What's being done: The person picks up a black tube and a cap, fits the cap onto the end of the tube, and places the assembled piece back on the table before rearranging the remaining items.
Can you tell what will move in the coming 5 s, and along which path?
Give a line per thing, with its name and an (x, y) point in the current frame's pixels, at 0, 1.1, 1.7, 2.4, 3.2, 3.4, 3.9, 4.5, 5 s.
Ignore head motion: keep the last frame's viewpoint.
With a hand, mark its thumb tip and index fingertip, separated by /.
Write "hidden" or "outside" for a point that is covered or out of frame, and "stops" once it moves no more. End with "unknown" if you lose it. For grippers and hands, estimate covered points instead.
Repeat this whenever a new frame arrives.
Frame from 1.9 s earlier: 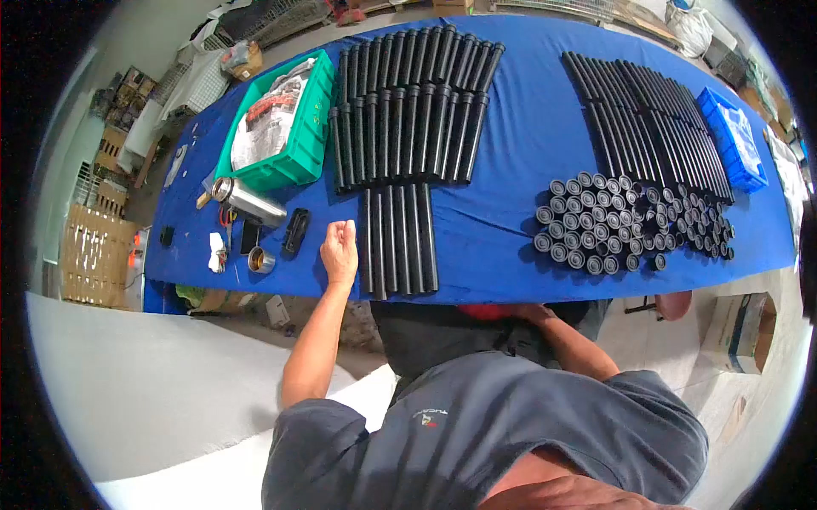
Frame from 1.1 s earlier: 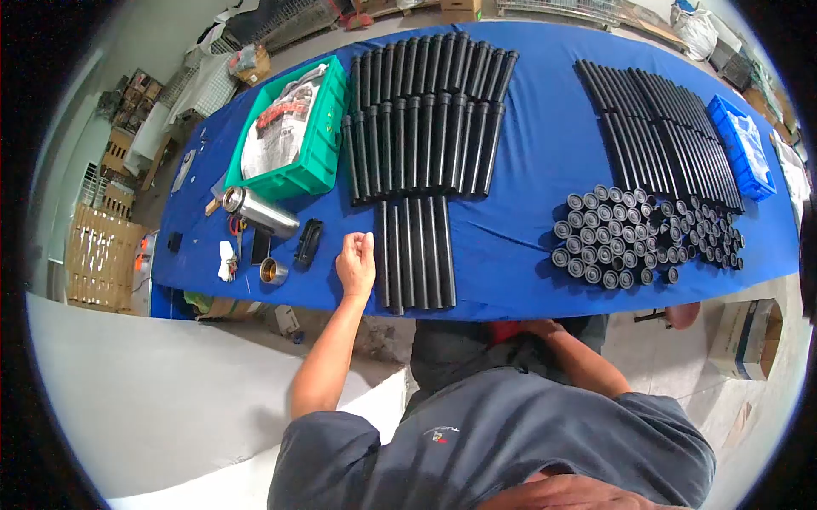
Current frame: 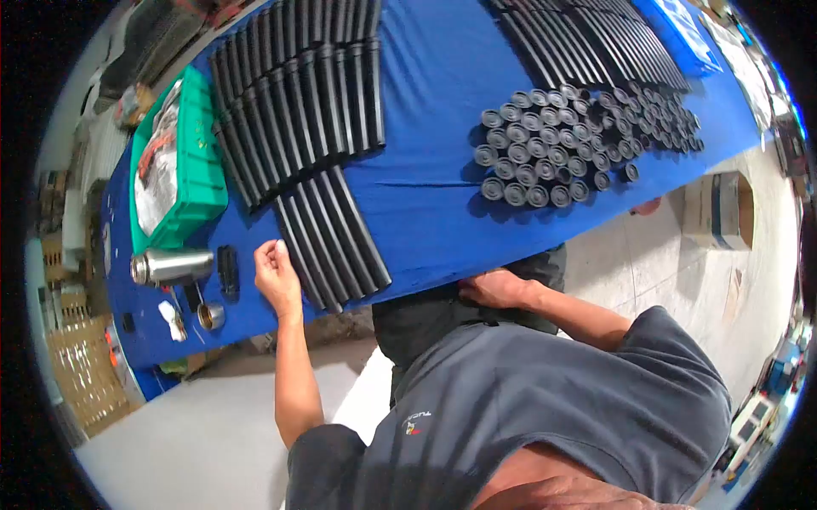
black tube: (295, 255) (295, 255) (295, 255) (295, 255) (287, 257) (282, 261) (270, 259) (297, 246) (343, 236)
round black cap: hidden hidden hidden hidden hidden hidden (591, 80) (387, 192) (387, 192)
left hand: (279, 242)/(276, 244) (278, 243)/(276, 243) (296, 253)/(284, 245) (291, 256)/(276, 246) (295, 263)/(274, 247) (293, 263)/(275, 251) (277, 260)/(262, 252) (272, 249)/(281, 241) (285, 252)/(298, 230)
right hand: (464, 294)/(457, 276) (403, 248)/(385, 215) (375, 248)/(361, 208) (425, 271)/(416, 254) (525, 141)/(526, 123) (584, 104)/(597, 82) (581, 87)/(587, 69) (382, 210)/(367, 162) (376, 239)/(356, 217)

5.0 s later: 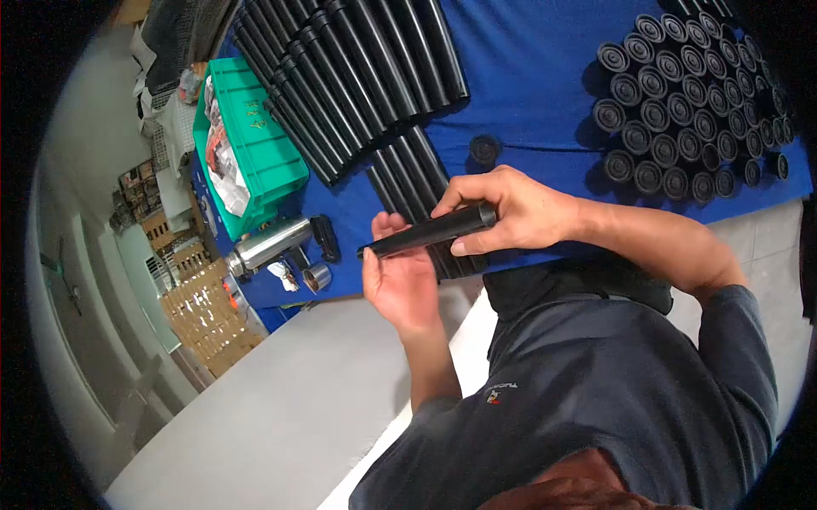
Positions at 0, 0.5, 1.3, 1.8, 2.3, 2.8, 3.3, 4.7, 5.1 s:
black tube: (428, 232) (428, 226) (448, 225) (452, 232) (458, 249) (455, 249) (420, 252) (439, 237) (407, 254)
left hand: (365, 253)/(378, 220) (360, 247)/(377, 243) (440, 253)/(415, 237) (453, 268)/(434, 244) (448, 285)/(441, 252) (444, 291)/(453, 250) (396, 262)/(404, 236) (414, 266)/(399, 260) (414, 259)/(408, 217)
right hand: (461, 251)/(436, 220) (460, 242)/(424, 205) (453, 239)/(441, 229) (467, 267)/(434, 246) (475, 276)/(441, 259) (473, 275)/(441, 251) (470, 275)/(417, 236) (461, 242)/(457, 225) (453, 240)/(444, 215)

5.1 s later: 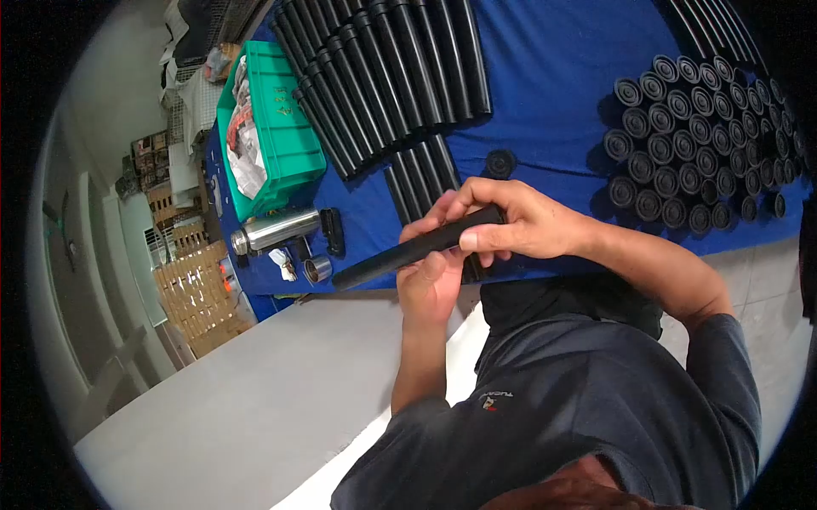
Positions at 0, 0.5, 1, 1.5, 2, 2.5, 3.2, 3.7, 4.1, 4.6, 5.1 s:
black tube: (419, 247) (378, 235) (366, 233) (372, 234) (377, 228) (388, 213) (396, 220) stops
round black cap: (500, 163) (488, 150) (467, 195) (471, 199) (471, 203) (487, 194) (488, 201) (493, 193) (494, 195) stops
left hand: (424, 253)/(423, 214) (358, 240)/(371, 223) (392, 228)/(376, 207) (403, 223)/(383, 206) (415, 214)/(398, 202) (403, 208)/(397, 183) (378, 222)/(382, 205) (385, 220)/(380, 207) (391, 224)/(382, 210) (398, 221)/(391, 206) (395, 222)/(388, 207)
right hand: (464, 239)/(457, 216) (511, 184)/(480, 154) (463, 212)/(450, 186) (464, 223)/(454, 191) (469, 221)/(459, 191) (464, 220)/(462, 184) (470, 228)/(470, 202) (464, 217)/(467, 187) (465, 216)/(468, 200) (460, 222)/(458, 189) (465, 229)/(469, 212)

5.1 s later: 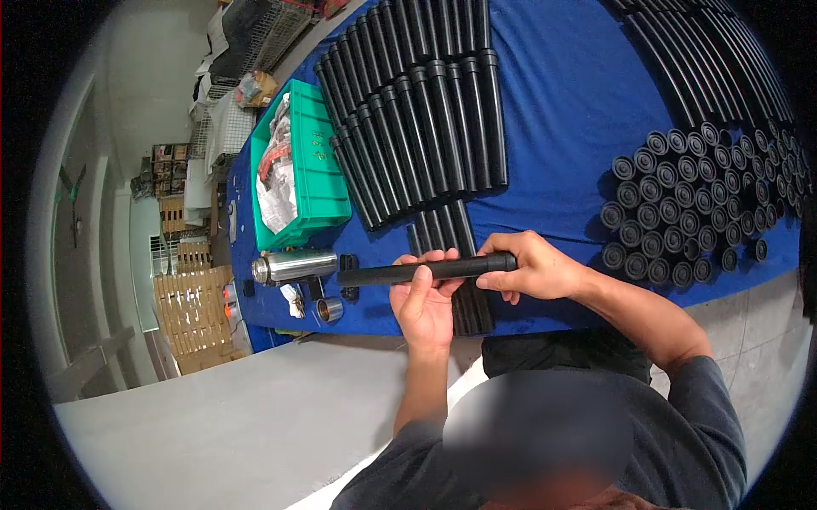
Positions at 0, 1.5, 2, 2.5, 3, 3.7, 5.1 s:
left hand: (420, 272)/(415, 258) (422, 272)/(413, 258) (419, 275)/(411, 260) (416, 273)/(410, 257) (417, 271)/(417, 253) (415, 273)/(409, 261) (396, 274)/(399, 261)

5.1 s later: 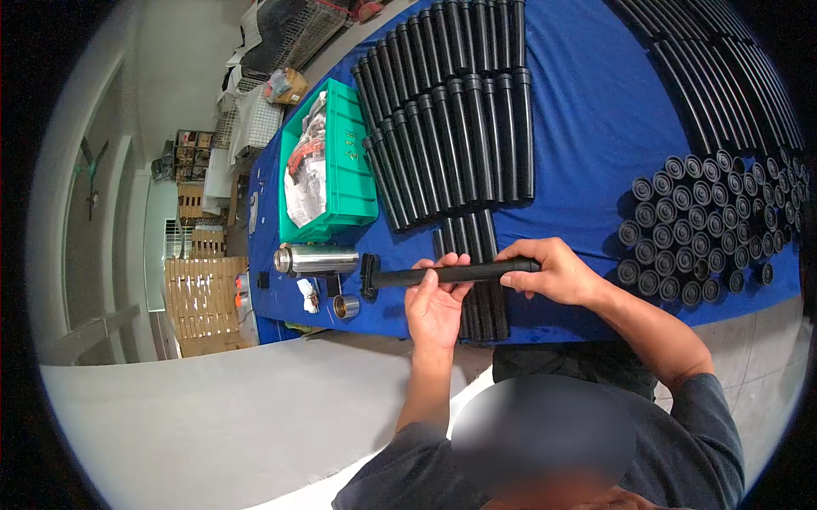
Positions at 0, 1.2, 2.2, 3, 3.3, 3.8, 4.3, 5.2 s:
black tube: (453, 273) (504, 139) stops
round black cap: (527, 265) (504, 71) (492, 77) (493, 78) (493, 78) (493, 78) (493, 78) hidden
left hand: (422, 273)/(426, 261) (513, 120)/(494, 85) (510, 118)/(486, 97) (496, 122)/(471, 102) (486, 205)/(479, 210) (682, 201)/(691, 185) (766, 227)/(770, 220) (540, 182)/(527, 154)
right hand: (505, 281)/(499, 267) (505, 296)/(509, 281) (505, 294)/(509, 281) (508, 278)/(516, 278) (505, 304)/(518, 297) (508, 288)/(507, 278) (516, 295)/(509, 286) (509, 284)/(523, 280)

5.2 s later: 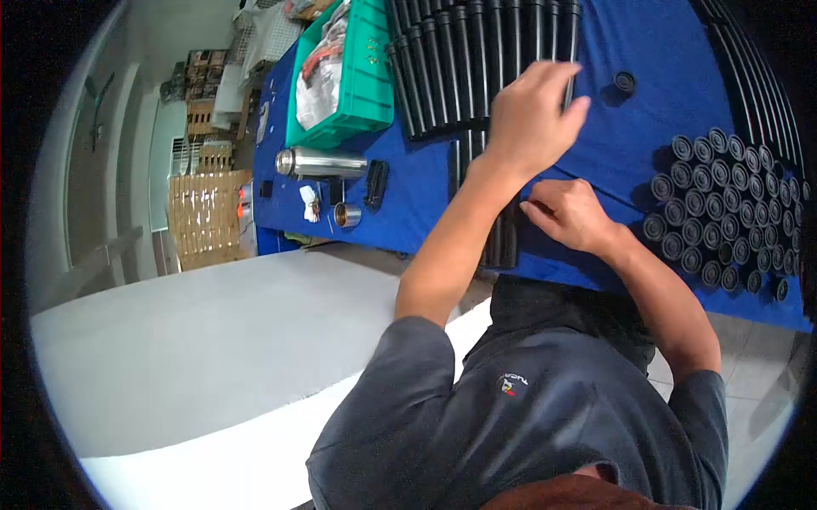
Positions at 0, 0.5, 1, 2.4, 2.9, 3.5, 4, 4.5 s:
black tube: (454, 178) (455, 201) (432, 193) (498, 211) (507, 202) (539, 197) (529, 206) (501, 197)
left hand: (580, 103)/(570, 71) (456, 209)/(443, 195) (435, 204)/(423, 187) (479, 213)/(506, 196) (446, 199)/(475, 187) (489, 228)/(524, 247) (534, 247)/(531, 221) (449, 200)/(479, 194)
right hand: (528, 207)/(543, 206) (532, 194)/(549, 197) (532, 191)/(549, 196) (534, 235)/(511, 184) (538, 233)/(503, 183) (531, 213)/(515, 192) (539, 180)/(525, 183) (530, 214)/(504, 179)

